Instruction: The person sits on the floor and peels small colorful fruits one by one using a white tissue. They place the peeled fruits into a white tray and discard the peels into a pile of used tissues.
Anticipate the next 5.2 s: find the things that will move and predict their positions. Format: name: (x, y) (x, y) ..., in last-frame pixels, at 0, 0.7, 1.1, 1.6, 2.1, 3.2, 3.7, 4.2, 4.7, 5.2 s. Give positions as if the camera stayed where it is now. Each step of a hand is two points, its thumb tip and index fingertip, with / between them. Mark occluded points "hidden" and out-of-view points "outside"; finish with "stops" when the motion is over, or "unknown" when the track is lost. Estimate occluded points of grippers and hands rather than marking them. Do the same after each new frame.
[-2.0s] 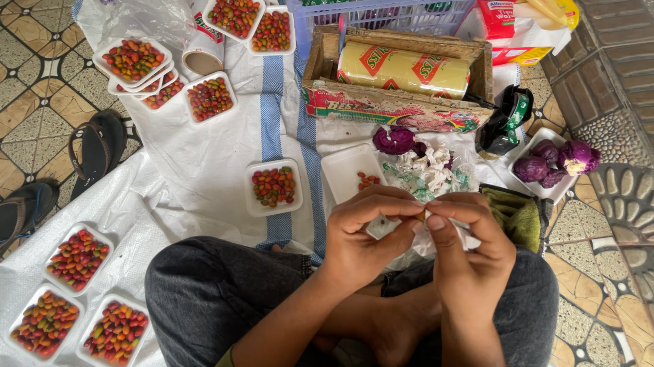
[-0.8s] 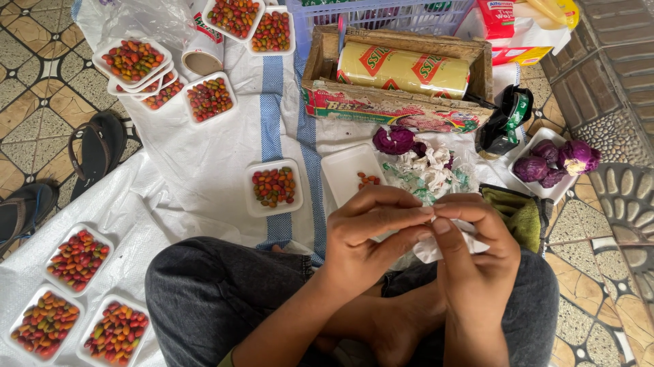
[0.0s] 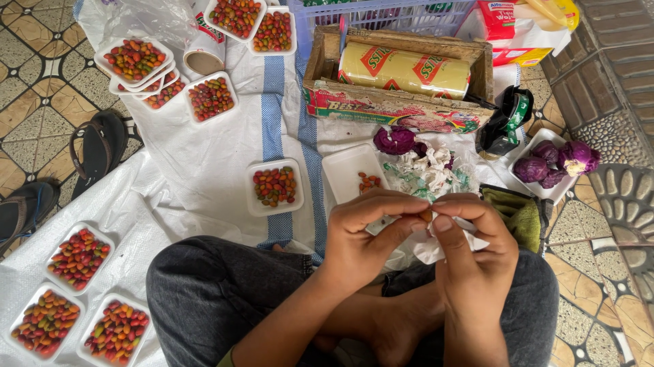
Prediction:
crumpled white tissue: (446, 239) (436, 230) (427, 233) (435, 231) (440, 226) (469, 217) (487, 226) (531, 234) (522, 229) (517, 215)
small brownish-orange fruit: (426, 214) (416, 204) (407, 197) (398, 202) (340, 163) hidden hidden hidden hidden hidden
left hand: (422, 220)/(424, 205) (417, 209)/(415, 195) (405, 208)/(402, 189) (390, 213)/(397, 196) (334, 175)/(340, 162) (277, 189)/(271, 186) (290, 169)/(291, 174) (356, 171)/(363, 162) (348, 171)/(363, 156) (352, 174)/(362, 167)
right hand: (440, 217)/(440, 212) (428, 205)/(428, 202) (420, 210)/(418, 206) (429, 208)/(428, 206) (439, 207)/(442, 199) (476, 200)/(478, 190) (498, 208)/(499, 198) (544, 216)/(550, 209) (535, 210)/(540, 205) (524, 186)/(531, 175)

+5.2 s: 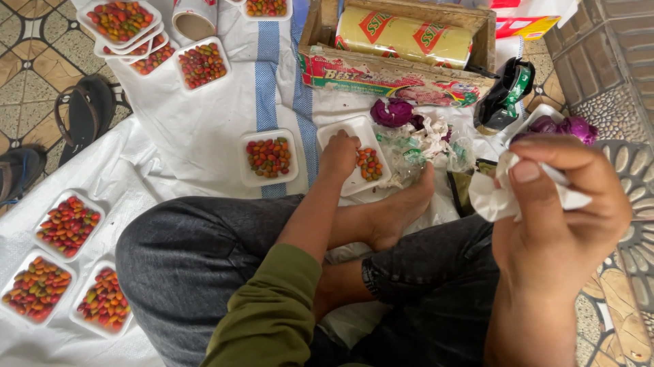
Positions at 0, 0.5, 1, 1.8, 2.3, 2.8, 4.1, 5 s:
crumpled white tissue: (514, 192) (483, 88) (405, 116) (370, 192) (375, 195) (380, 193) stops
small orange oval fruit: hidden hidden (362, 116) (342, 158) (347, 171) (352, 170) stops
left hand: (346, 155)/(357, 148) (345, 155)/(351, 151) (362, 123)/(366, 108) (334, 169)/(331, 150) (334, 179)/(334, 161) (338, 179)/(337, 169) (346, 178)/(343, 159) (342, 176)/(342, 154)
right hand: (522, 161)/(531, 150) (495, 40)/(496, 29) (404, 85)/(403, 76) (361, 176)/(368, 172) (371, 171)/(378, 168) stops

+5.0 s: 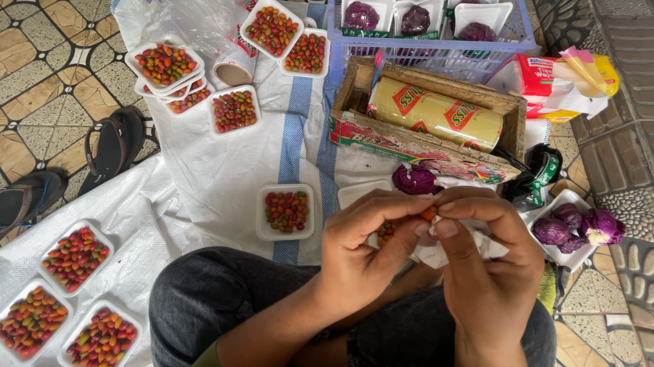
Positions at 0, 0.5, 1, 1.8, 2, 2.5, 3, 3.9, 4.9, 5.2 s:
crumpled white tissue: (454, 242) (456, 244) (461, 240) (460, 240) (450, 241) (456, 233) (468, 223) (465, 227) (461, 230) (455, 233)
left hand: (422, 224)/(426, 203) (422, 221)/(431, 206) (425, 221)/(430, 206) (444, 245)/(441, 214) (423, 213)/(429, 203) (424, 220)/(423, 201) (427, 220)/(430, 205) (424, 213)/(433, 195) stops
right hand: (442, 218)/(449, 216) (447, 219)/(453, 218) (452, 212)/(455, 213) (453, 212)/(455, 213) (439, 220)/(439, 218) (445, 212)/(450, 211) (456, 199)/(460, 196) (455, 208)/(458, 201) (449, 210)/(450, 209) (443, 210)/(447, 209)

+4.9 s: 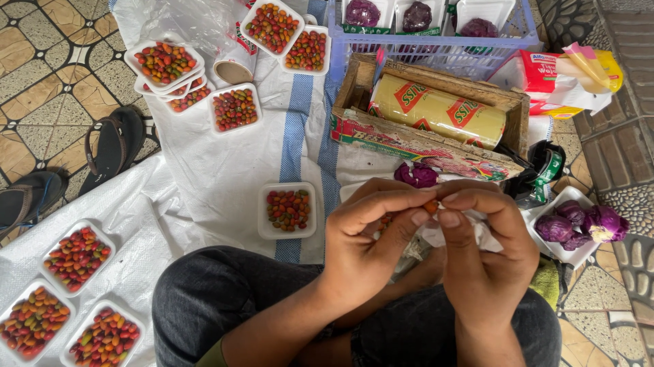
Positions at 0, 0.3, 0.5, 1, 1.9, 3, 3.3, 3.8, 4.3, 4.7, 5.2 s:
crumpled white tissue: (460, 228) (454, 231) (460, 230) (452, 229) (457, 228) (433, 232) (453, 226) stops
small orange oval fruit: (430, 206) (428, 201) (435, 207) (426, 201) (428, 201) (416, 197) (423, 196) (431, 203) (434, 206) (430, 204) (438, 218)
left hand: (424, 210)/(431, 195) (424, 208)/(430, 194) (428, 210)/(437, 200) (418, 202)/(426, 190) (427, 208)/(426, 194) (414, 209)/(411, 193) (420, 206)/(419, 188) (427, 210)/(427, 190) (435, 214)/(431, 199) (427, 206)/(431, 195) (432, 220)/(435, 211)
right hand: (448, 208)/(449, 207) (442, 208)/(446, 207) (450, 204)/(453, 202) (437, 208)/(438, 204) (443, 205)/(445, 206) (427, 211)/(424, 204) (440, 203)/(444, 202) (447, 198)/(453, 196) (450, 197)/(457, 195) (443, 198)/(445, 200) (448, 200)/(446, 196)

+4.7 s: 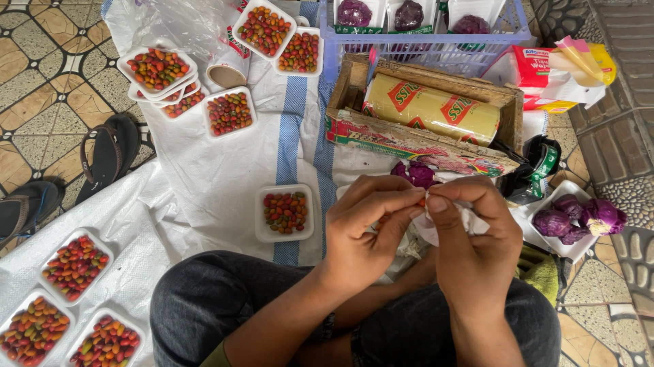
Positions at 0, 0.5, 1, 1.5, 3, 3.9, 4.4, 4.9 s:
crumpled white tissue: (448, 221) (450, 223) (445, 223) (453, 226) (422, 231) (439, 224) (464, 217) (479, 206)
small orange oval fruit: (422, 202) (429, 215) (422, 200) (430, 207) (388, 191) hidden hidden hidden
left hand: (418, 204)/(422, 193) (423, 218)/(425, 209) (412, 204)/(421, 192) (428, 212)/(429, 198) (378, 201)/(378, 184) (299, 155)/(304, 153) (274, 207)/(271, 205) (274, 205)/(270, 208)
right hand: (435, 196)/(437, 198) (440, 197)/(438, 194) (431, 198)/(438, 196) (441, 197)/(445, 200) (408, 210)/(410, 205) (440, 208)/(435, 197) (457, 217)/(460, 190) (477, 212)/(484, 188)

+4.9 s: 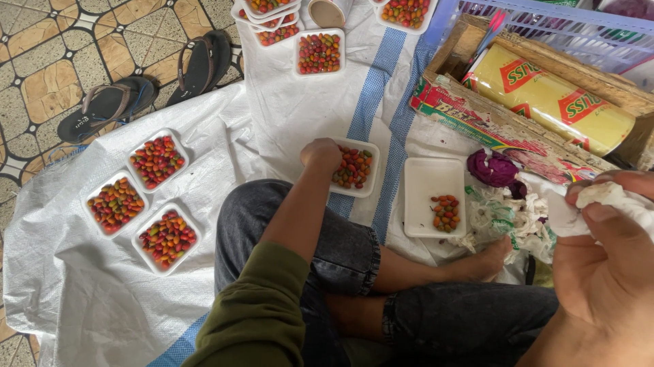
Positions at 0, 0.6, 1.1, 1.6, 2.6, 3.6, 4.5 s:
crumpled white tissue: (598, 207) (621, 211) (630, 210) (614, 214) (586, 251) (584, 256) (565, 248)
small red-orange fruit: hidden hidden hidden (500, 161) (565, 216) (566, 232) (551, 207)
left hand: (336, 157)/(330, 158) (425, 199)/(429, 204) (421, 199)/(425, 203) (501, 164)/(502, 160) (562, 225)/(567, 207) (566, 238)/(571, 229) (548, 213)/(561, 194)
right hand: (593, 212)/(615, 188) (601, 202)/(635, 190) (608, 198)/(645, 182) (599, 192)/(642, 176) (569, 245)/(586, 239) (585, 236)/(593, 232) (561, 226)/(568, 218)

